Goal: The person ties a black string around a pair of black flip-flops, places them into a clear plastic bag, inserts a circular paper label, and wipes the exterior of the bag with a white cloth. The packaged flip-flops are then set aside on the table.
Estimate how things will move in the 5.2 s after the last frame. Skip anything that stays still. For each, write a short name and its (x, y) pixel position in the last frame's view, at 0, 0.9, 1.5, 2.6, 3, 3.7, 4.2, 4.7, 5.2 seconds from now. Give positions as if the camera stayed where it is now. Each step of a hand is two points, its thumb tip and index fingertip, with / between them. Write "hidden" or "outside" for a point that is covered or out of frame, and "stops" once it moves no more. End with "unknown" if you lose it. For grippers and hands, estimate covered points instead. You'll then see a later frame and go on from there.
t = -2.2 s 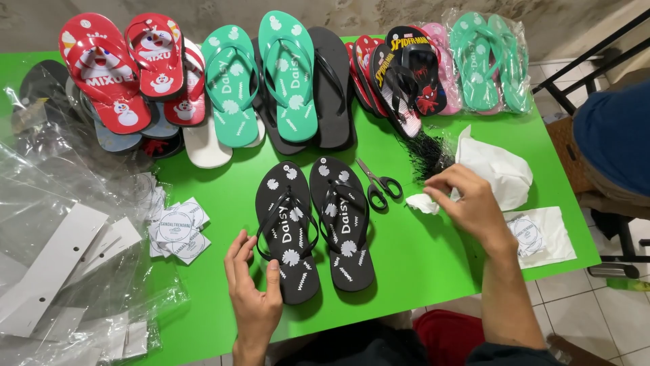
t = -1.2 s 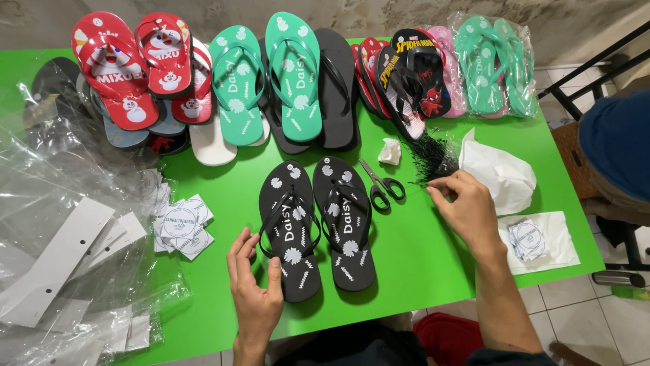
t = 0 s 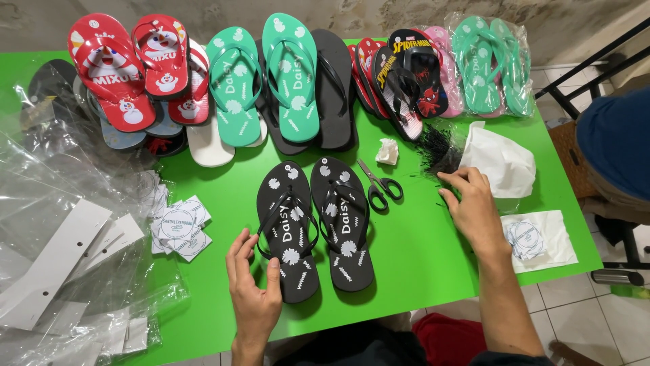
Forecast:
thin black string: (436, 180) (414, 193) (359, 220) (305, 220) (299, 225) (302, 213) (301, 220) stops
left hand: (273, 261)/(258, 237) (273, 261)/(257, 238) (274, 250)/(265, 237) (294, 227)/(298, 227) (295, 233)/(298, 233) (281, 227)/(290, 224) (289, 231)/(292, 230) (283, 229)/(289, 234) (273, 226)/(281, 231)
right hand: (441, 191)/(441, 172) (419, 197)/(422, 192) (362, 225)/(362, 221) (316, 223)/(311, 226) (315, 219)/(304, 226) (314, 213)/(312, 202) (306, 218)/(304, 202) (311, 220)/(299, 207) (314, 225)/(315, 225)

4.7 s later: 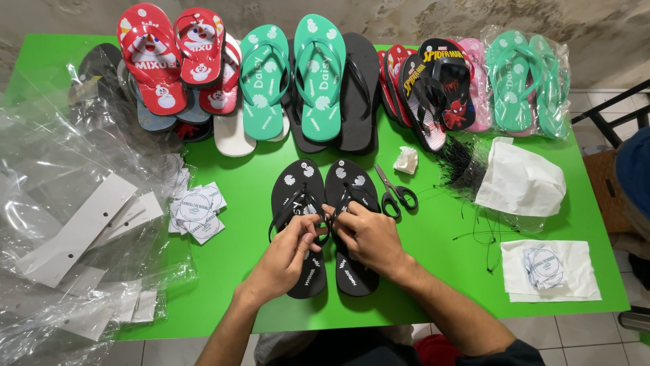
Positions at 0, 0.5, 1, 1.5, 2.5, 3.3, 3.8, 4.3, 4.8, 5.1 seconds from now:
thin black string: (326, 224) (327, 228) (326, 226) (323, 228) (323, 230) (324, 233) stops
left hand: (309, 232)/(315, 238) (300, 228)/(306, 233) (306, 226)/(309, 226) (312, 229)/(315, 225) (316, 231)/(319, 230) (318, 232)/(318, 233) (319, 232)/(320, 233) (319, 240)/(314, 236) (313, 243)/(314, 246) (313, 244)/(313, 246)
right hand: (336, 226)/(326, 212) (338, 232)/(340, 232) (335, 225)/(336, 224) (326, 232)/(327, 216) (326, 232)/(324, 228) (327, 231)/(324, 232) (324, 233)/(324, 232) stops

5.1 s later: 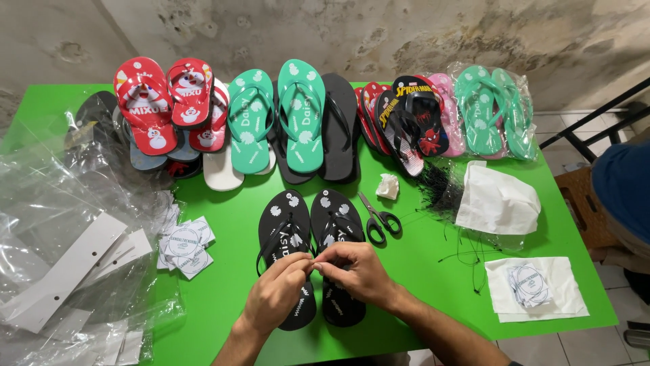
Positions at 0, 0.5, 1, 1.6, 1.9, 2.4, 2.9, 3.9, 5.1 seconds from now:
thin black string: (313, 264) (313, 261) (312, 256) (328, 240) stops
left hand: (303, 272)/(304, 274) (314, 266)/(311, 264) (304, 264)/(302, 261) (270, 309)/(265, 295) (273, 317)/(268, 298) outside outside outside unknown
right hand: (316, 265)/(315, 264) (316, 263)/(316, 262) (322, 259)/(320, 258) (343, 247)/(339, 240) (335, 250)/(330, 242) (323, 258)/(317, 247) (316, 250)/(308, 239) (273, 256)/(266, 252) (107, 289)/(81, 273)

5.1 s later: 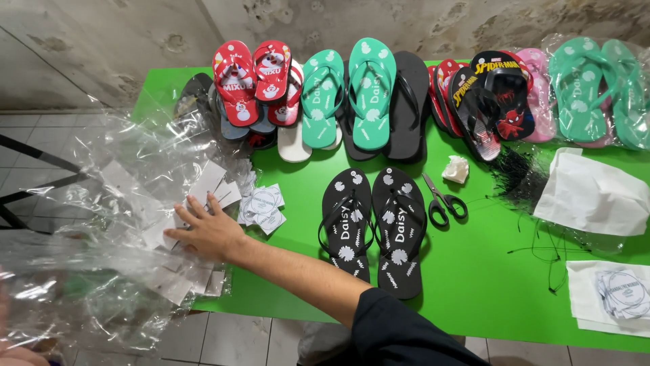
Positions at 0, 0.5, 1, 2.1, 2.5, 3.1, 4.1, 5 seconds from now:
pair of black Daisy flip-flops: (373, 232) (373, 232) (373, 232) (373, 232) (373, 232) (373, 232) (391, 268) (392, 260)
clear plastic bag: hidden hidden (244, 81) (377, 95) (377, 97) (374, 105) (368, 122) (370, 129)
right hand: (182, 248)/(164, 233) (164, 225)/(161, 212) (361, 115)/(310, 133) (433, 161)/(440, 142) (446, 161)/(467, 140) (411, 235)/(415, 225) (402, 317)/(408, 277) (419, 299)/(415, 268)

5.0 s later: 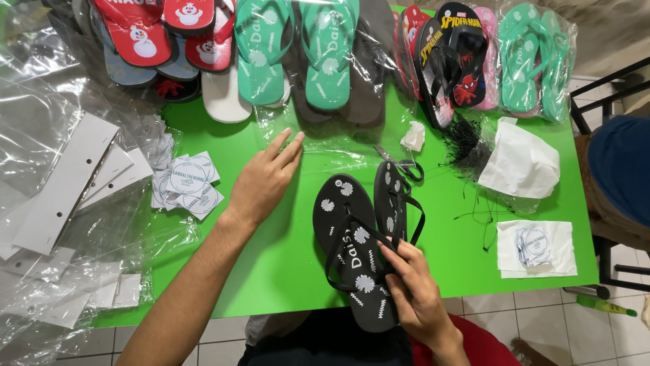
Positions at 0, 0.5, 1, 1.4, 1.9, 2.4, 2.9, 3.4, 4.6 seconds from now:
pair of black Daisy flip-flops: (367, 242) (363, 247) (366, 249) (378, 245) (388, 245) (389, 252) (413, 243) (412, 235) (398, 232)
clear plastic bag: (327, 83) (327, 85) (325, 83) (328, 82) (339, 78) (359, 79) (382, 97) (365, 109) (380, 138)
left hand: (278, 163)/(300, 146) (283, 170)/(295, 155) (280, 160)/(295, 152) (285, 168)/(297, 151) (294, 160)/(315, 141) (315, 179)/(348, 163) (332, 195)/(362, 182) (348, 224)/(372, 207) (346, 238)/(356, 223)
right hand: (389, 277)/(386, 246) (382, 281)/(378, 252) (386, 287)/(384, 258) (396, 286)/(400, 256) (408, 287)/(408, 253) (418, 275)/(395, 239) (459, 266)/(441, 230) (444, 261)/(427, 225) (422, 254)/(403, 231)

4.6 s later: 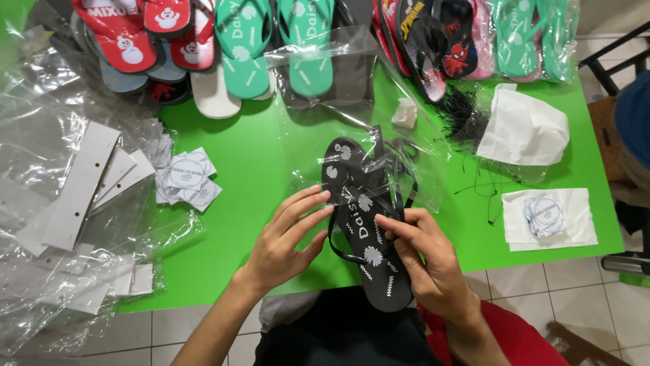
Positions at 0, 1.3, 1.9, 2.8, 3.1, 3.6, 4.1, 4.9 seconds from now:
pair of black Daisy flip-flops: (371, 219) (358, 216) (351, 211) (354, 213) (344, 218) (347, 217) (373, 195) (327, 205)
clear plastic bag: (350, 127) (344, 128) (340, 129) (352, 174) (343, 165) (344, 163) (371, 175) (340, 181)
left hand: (326, 229)/(332, 213) (352, 212)/(370, 198) (358, 255)/(359, 216) (304, 281)/(330, 246) (353, 301)/(303, 255) (328, 273)/(328, 270) (329, 287)/(332, 285) (324, 293)/(302, 285)
right hand: (400, 240)/(380, 218) (380, 246)/(363, 227) (376, 251)/(366, 232) (375, 249)/(366, 223) (367, 257)/(355, 230) (364, 251)/(353, 224) (381, 223)/(378, 198) (343, 284)/(321, 214)

